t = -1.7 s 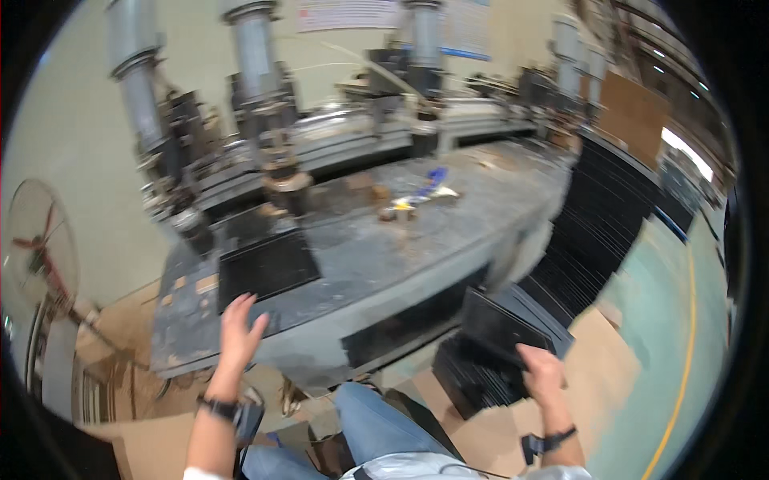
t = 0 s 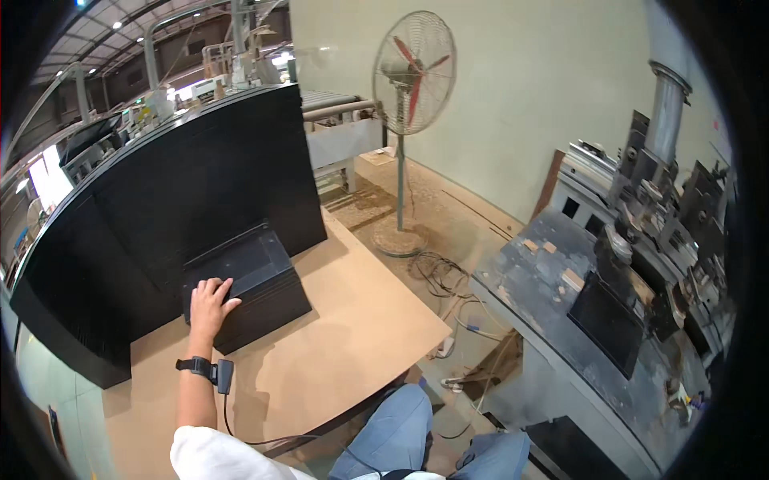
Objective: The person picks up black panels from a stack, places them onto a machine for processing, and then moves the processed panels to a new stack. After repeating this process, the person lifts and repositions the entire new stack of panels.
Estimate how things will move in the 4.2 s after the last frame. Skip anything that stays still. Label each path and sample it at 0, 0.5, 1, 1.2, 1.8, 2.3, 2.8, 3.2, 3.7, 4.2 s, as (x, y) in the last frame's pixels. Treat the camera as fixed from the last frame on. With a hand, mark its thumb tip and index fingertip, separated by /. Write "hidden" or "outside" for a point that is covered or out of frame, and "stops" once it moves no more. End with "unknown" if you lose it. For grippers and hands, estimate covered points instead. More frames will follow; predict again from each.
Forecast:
black panel: (238, 269) (271, 283) (271, 283) (271, 283) hidden hidden hidden hidden hidden hidden
black panel: (607, 323) (607, 323) (567, 376) (519, 403) (224, 272) (304, 285) (304, 285) (304, 285) hidden hidden
black panel: hidden hidden (634, 369) (617, 339) (607, 318) (607, 318) (609, 328) (485, 401) (225, 272) (238, 262)
black panel: hidden hidden hidden hidden hidden hidden (667, 434) (625, 331) (605, 316) (614, 325)
left hand: (236, 304)/(227, 282) (552, 359)/(569, 332) (538, 387)/(554, 376) (454, 403)/(471, 402) (231, 305)/(223, 284) (399, 322)/(405, 290) (585, 370)/(590, 331) (410, 402)/(423, 400) (215, 307)/(214, 289) (275, 285)/(262, 259)

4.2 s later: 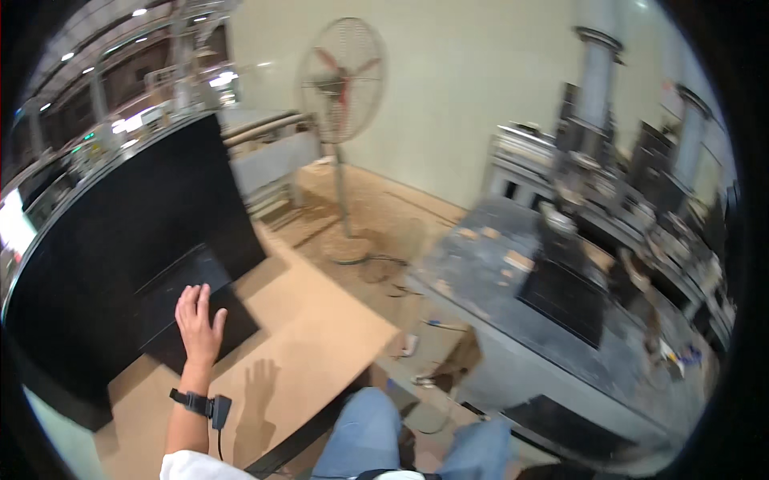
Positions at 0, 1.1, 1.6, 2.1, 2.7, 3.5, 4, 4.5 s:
black panel: (565, 300) (382, 381) (165, 295) (182, 286) (182, 286) hidden hidden hidden
black panel: hidden (571, 295) (561, 296) (561, 296) (556, 311) (168, 296) (167, 286) (173, 290)
black panel: hidden hidden hidden hidden (615, 376) (558, 291) (180, 283) (180, 283)
left hand: (220, 311)/(203, 287) (304, 401)/(315, 400) (167, 331)/(162, 310) (277, 319)/(269, 293) (537, 357)/(541, 325) (167, 335)/(161, 314) (172, 320)/(161, 302) (481, 330)/(494, 298)
right hand: outside (574, 341)/(579, 323) (594, 362)/(601, 341) outside (625, 418)/(626, 401) (581, 338)/(589, 315) unknown

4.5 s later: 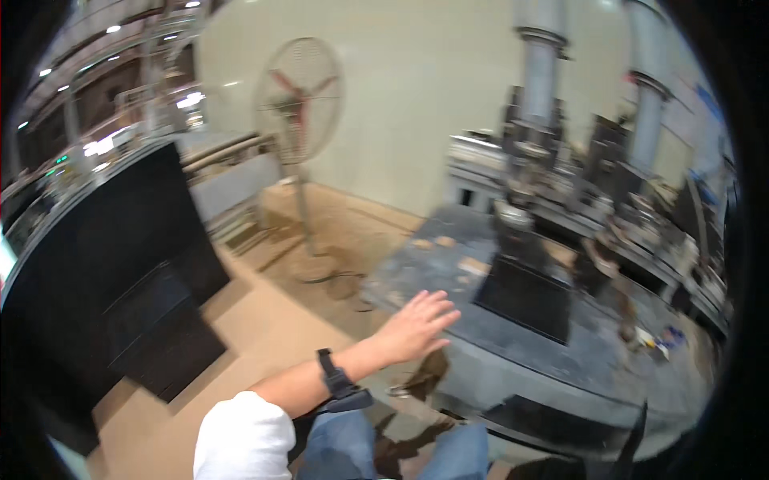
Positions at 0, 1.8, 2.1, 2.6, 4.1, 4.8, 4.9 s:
black panel: (632, 442) (527, 299) (531, 299) (460, 383) (140, 302) stops
black panel: hidden outside outside (548, 341) (523, 300) (438, 394) (353, 385)
black panel: hidden hidden hidden hidden hidden (550, 323) (538, 303)
left hand: (441, 339)/(451, 307) (317, 334)/(321, 308) (515, 347)/(518, 315) (409, 401)/(433, 393) (454, 349)/(467, 323) (383, 406)/(402, 403) (296, 404)/(310, 405)
right hand: outside outside outside (579, 380)/(580, 361) outside (550, 357)/(555, 340) (537, 344)/(542, 324)

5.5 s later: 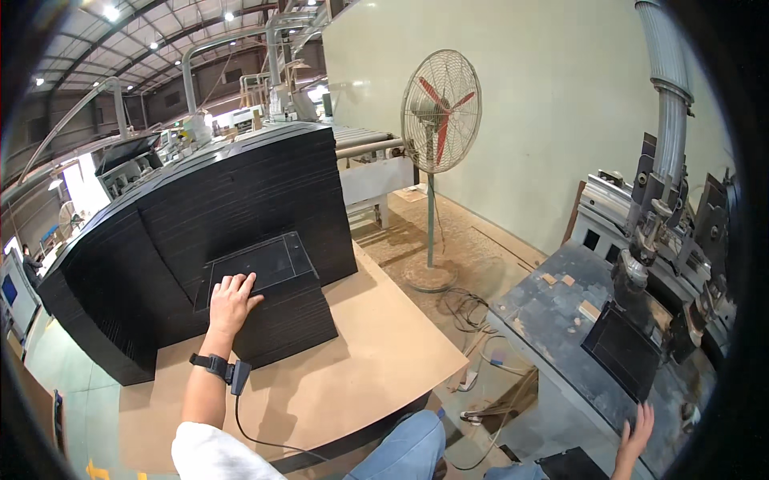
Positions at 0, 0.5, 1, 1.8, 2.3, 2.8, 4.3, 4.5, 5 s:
black panel: (256, 271) (286, 266) (286, 266) hidden hidden hidden hidden hidden hidden
black panel: (622, 349) (622, 349) (623, 356) (291, 305) (258, 262) (309, 264) hidden hidden hidden
black panel: hidden hidden hidden (618, 345) (621, 352) (621, 352) (255, 258) (268, 251) (318, 266)
left hand: (255, 297)/(250, 275) (358, 303)/(363, 277) (603, 400)/(610, 364) (236, 341)/(240, 326) (253, 294)/(247, 271) (482, 359)/(503, 337) (239, 294)/(238, 273) (247, 283)/(242, 262) (581, 381)/(598, 358)

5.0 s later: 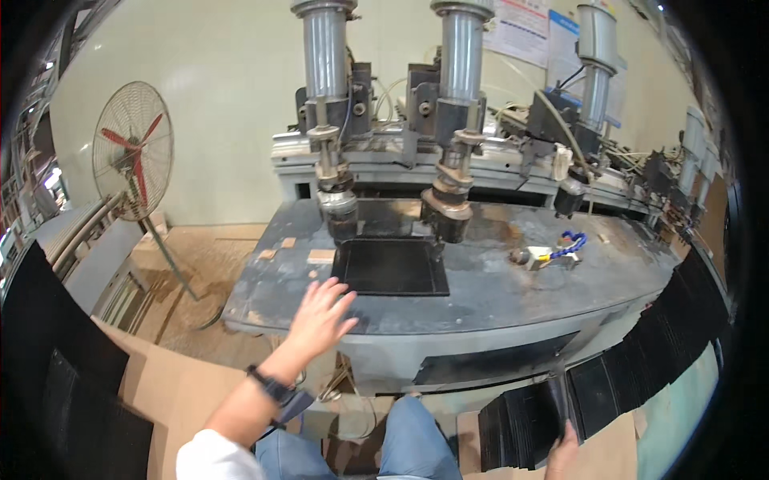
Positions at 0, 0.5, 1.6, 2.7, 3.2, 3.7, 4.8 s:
black panel: (390, 266) (363, 348) (46, 394) (46, 394) hidden hidden hidden
black panel: (565, 402) (436, 301) (381, 274) (264, 423) hidden (47, 394) (47, 397)
black panel: hidden hidden hidden (407, 272) (392, 257) (397, 266) (345, 360)
left hand: (349, 325)/(348, 297) (329, 376)/(338, 361) unknown
right hand: (558, 442)/(568, 424) (483, 327)/(472, 311) unknown

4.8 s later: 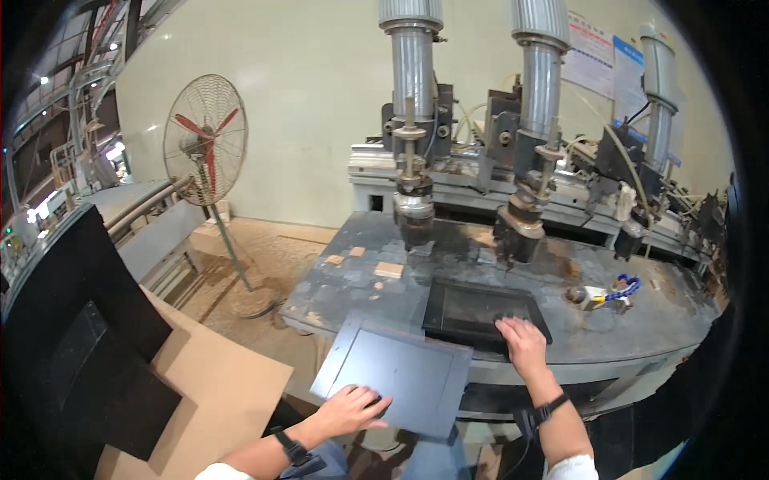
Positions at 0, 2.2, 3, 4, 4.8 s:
black panel: (394, 373) (69, 354) (69, 354) hidden hidden
black panel: (485, 313) (451, 290) (315, 423) (68, 338) (68, 338)
black panel: hidden (573, 454) (460, 300) (453, 295) (443, 311)
left hand: (387, 421)/(395, 395) (286, 359)/(290, 337) (270, 438)/(279, 433) (80, 366)/(64, 346) (431, 359)/(428, 327)
right hand: (511, 337)/(503, 324) outside/(570, 470) (491, 337)/(493, 316) unknown

